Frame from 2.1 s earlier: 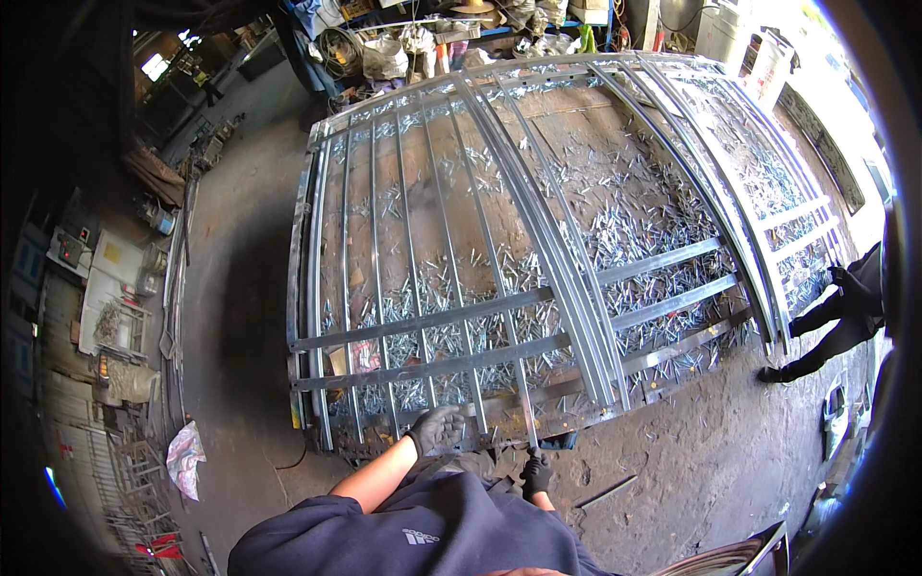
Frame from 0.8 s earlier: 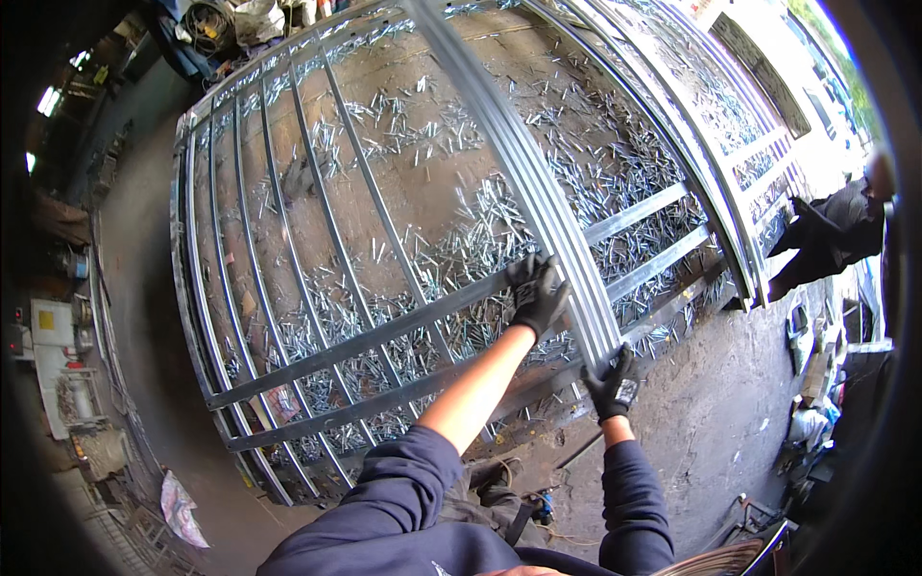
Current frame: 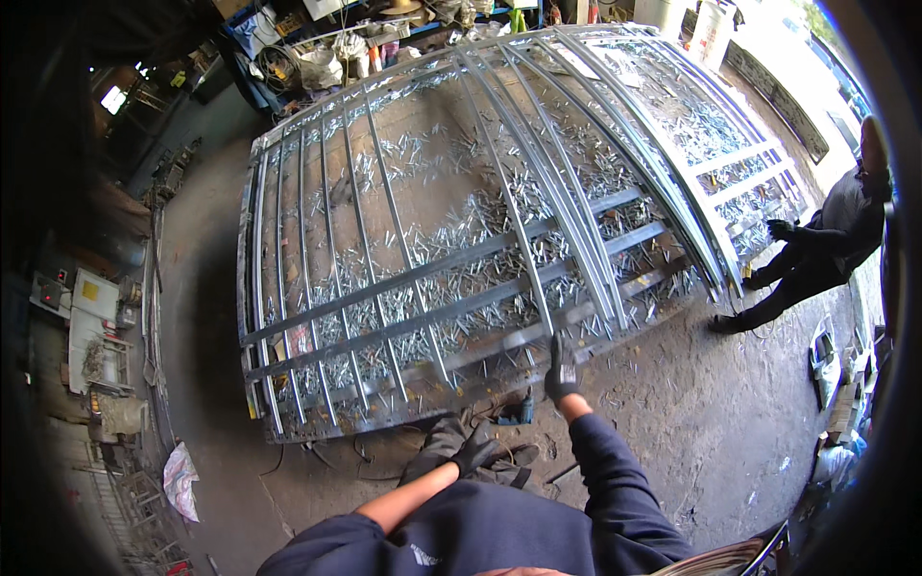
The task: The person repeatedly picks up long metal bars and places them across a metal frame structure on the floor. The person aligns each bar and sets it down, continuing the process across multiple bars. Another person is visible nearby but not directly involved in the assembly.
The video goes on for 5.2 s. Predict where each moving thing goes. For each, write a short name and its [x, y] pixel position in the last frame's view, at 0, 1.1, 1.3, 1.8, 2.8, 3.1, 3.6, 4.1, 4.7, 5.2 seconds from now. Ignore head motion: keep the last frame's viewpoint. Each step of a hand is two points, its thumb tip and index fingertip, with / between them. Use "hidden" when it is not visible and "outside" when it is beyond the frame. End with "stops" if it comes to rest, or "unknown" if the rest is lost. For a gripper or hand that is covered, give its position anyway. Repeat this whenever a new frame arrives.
long silver metal bar: [510, 204] [514, 449] [509, 443] [525, 458] [474, 327] [452, 282] [437, 235] [436, 228] [448, 240] [448, 240]
long silver metal bar: [550, 194] [550, 194] [550, 194] [550, 194] [550, 194] [550, 194] [550, 194] [550, 194] [550, 194] [525, 168]
left hand: [498, 438]/[488, 417] [489, 359]/[495, 364] [490, 358]/[495, 363] [471, 375]/[482, 382] [428, 383]/[441, 392] [416, 366]/[430, 372] [414, 366]/[423, 369] [402, 360]/[410, 364] [403, 384]/[413, 389] [420, 436]/[431, 434]
right hand: [553, 369]/[560, 337] outside outside [559, 568]/[558, 569] [520, 466]/[523, 449] [517, 371]/[516, 358] [515, 416]/[512, 423] [516, 414]/[513, 426] [559, 341]/[568, 332] [589, 301]/[589, 290]

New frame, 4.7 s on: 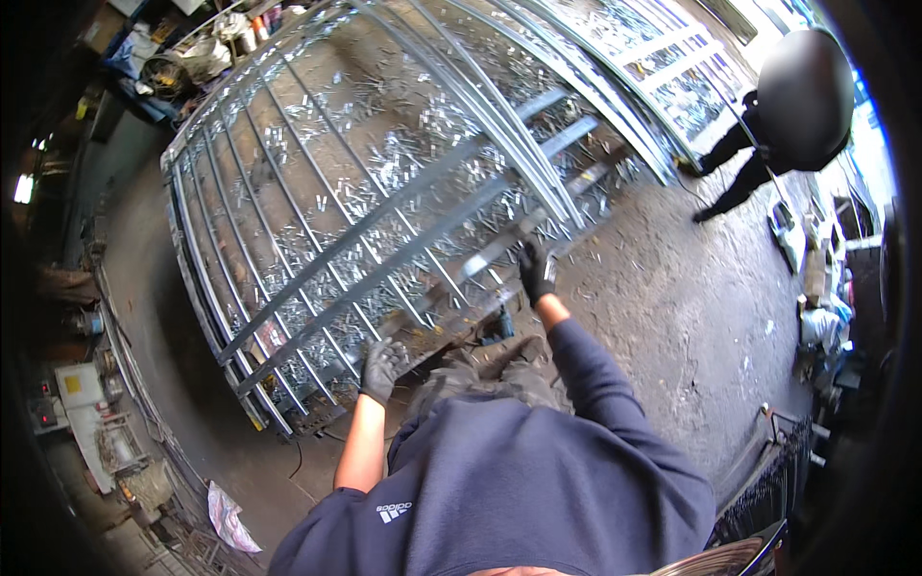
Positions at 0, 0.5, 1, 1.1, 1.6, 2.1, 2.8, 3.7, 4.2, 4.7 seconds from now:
long silver metal bar: [475, 111] [437, 90] [473, 180] [502, 224] [510, 259] [531, 321] [530, 339] [467, 249] [431, 185] [410, 158]
left hand: [383, 342]/[394, 344] [417, 387]/[427, 381] [482, 348]/[490, 345] [493, 332]/[501, 331] [521, 279]/[539, 289] [503, 256]/[509, 259] [492, 270]/[493, 274] [435, 371]/[432, 376] [400, 382]/[401, 383] [392, 398]/[389, 401]
right hand: [520, 254]/[526, 243] [539, 207]/[536, 196] [588, 343]/[588, 342] [606, 396]/[608, 393] [613, 418]/[614, 416] [629, 471]/[626, 474] [635, 487]/[633, 491] [571, 383]/[569, 385] [538, 331]/[539, 333] [514, 293]/[515, 301]

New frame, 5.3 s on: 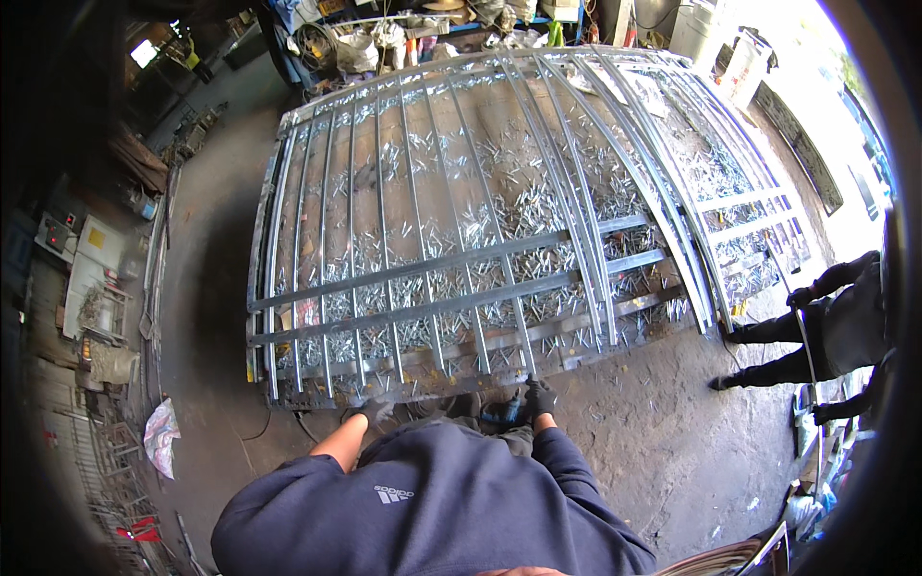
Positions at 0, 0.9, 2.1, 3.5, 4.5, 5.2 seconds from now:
long silver metal bar: [493, 216] [487, 234] stops
long silver metal bar: [562, 199] [574, 187] [580, 308] [577, 423] [546, 265] [532, 222]
left hand: [393, 401]/[395, 405] [435, 482]/[432, 485] [554, 391]/[552, 397] [565, 366]/[570, 371] [533, 366]/[536, 372] [493, 347]/[502, 352]
right hand: [531, 374]/[528, 379] [603, 322]/[608, 290] [591, 475]/[591, 470] [583, 560]/[581, 562] [586, 380]/[589, 367] [571, 371]/[566, 384]

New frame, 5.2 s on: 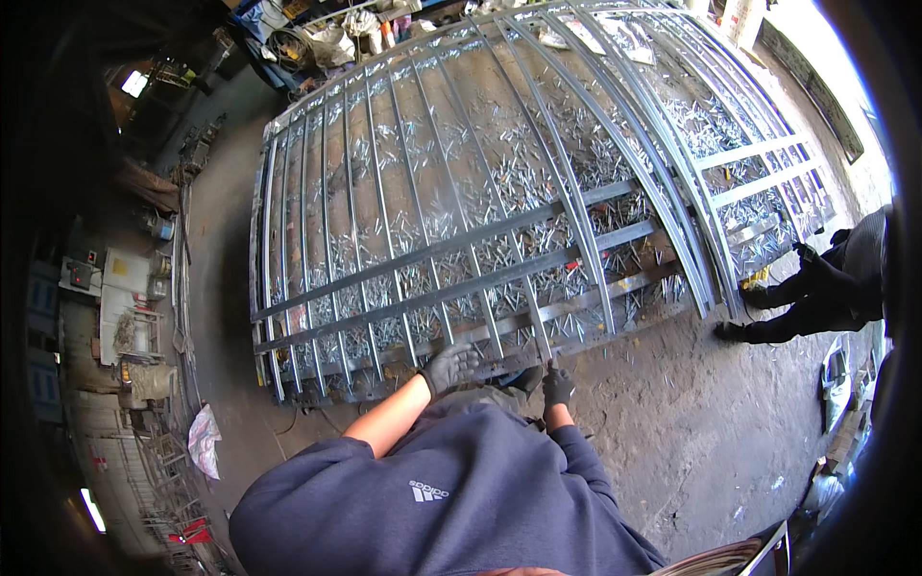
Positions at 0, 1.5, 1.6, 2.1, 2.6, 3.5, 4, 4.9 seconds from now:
long silver metal bar: [563, 180] [563, 180] [563, 180] [544, 168] [587, 279] [594, 399] [587, 396] [604, 442]
left hand: [460, 344]/[472, 347] [440, 352]/[448, 353] [440, 357]/[447, 358] [453, 384]/[463, 383] [549, 403]/[556, 406] [595, 344]/[600, 350] [585, 335]/[587, 336] [562, 356]/[566, 361]
right hand: [553, 361]/[549, 375] [571, 317]/[575, 316] [589, 308]/[595, 304] [587, 279]/[580, 284] [627, 430]/[613, 435] [605, 546]/[600, 549] [606, 555]/[602, 559] [625, 551]/[621, 563]

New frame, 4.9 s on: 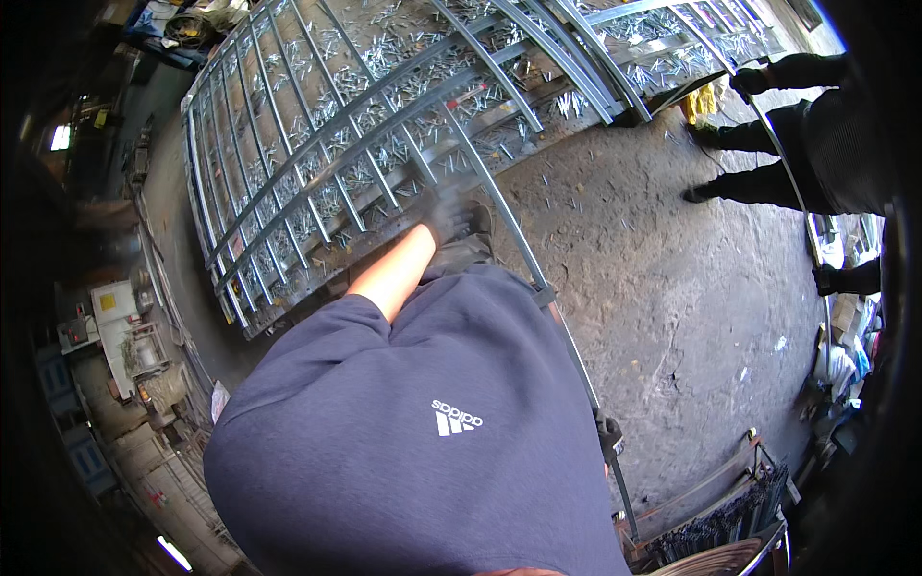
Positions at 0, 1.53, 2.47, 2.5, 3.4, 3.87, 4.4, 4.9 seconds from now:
long silver metal bar: [539, 281] [456, 126] [406, 54] [407, 50] [403, 45] [408, 49] [409, 66] [409, 66]
long silver metal bar: [481, 52] [481, 52] [481, 52] [481, 52] [481, 52] [481, 52] [479, 39] [486, 76]
left hand: [458, 192]/[468, 198] [404, 171]/[418, 176] [376, 158]/[389, 160] [376, 157]/[389, 159] [382, 162]/[395, 164] [380, 165]/[392, 166] [388, 187]/[399, 187] [467, 195]/[478, 198]
right hand: [599, 413]/[600, 428] [529, 265]/[535, 271] [492, 185]/[490, 192] [492, 185]/[490, 192] [487, 176]/[493, 189] [484, 176]/[487, 184] [522, 127]/[540, 106] [572, 224]/[579, 219]

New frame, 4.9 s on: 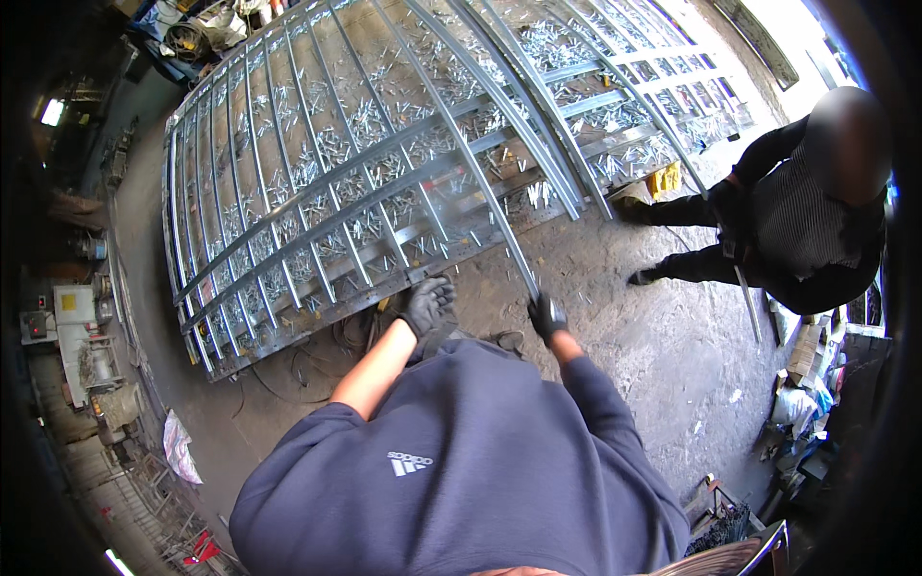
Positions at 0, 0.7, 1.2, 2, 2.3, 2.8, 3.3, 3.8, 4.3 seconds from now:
long silver metal bar: [462, 147] [514, 295] [513, 295] [515, 291] [503, 268] [457, 172] [450, 158] [435, 130] [421, 102]
left hand: [435, 280]/[446, 283] [493, 238]/[504, 246] [491, 230]/[501, 235] [463, 257]/[473, 262] [448, 251]/[454, 254] [447, 215]/[456, 219] [438, 199]/[448, 202] [435, 199]/[446, 203] [430, 199]/[440, 203]
right hand: [531, 308]/[538, 303] [572, 442]/[570, 443] [576, 448]/[573, 451] [564, 403]/[561, 411] [561, 397]/[558, 405] [514, 296]/[519, 291] [539, 347]/[537, 351] [507, 267]/[503, 279] [494, 281]/[501, 275]

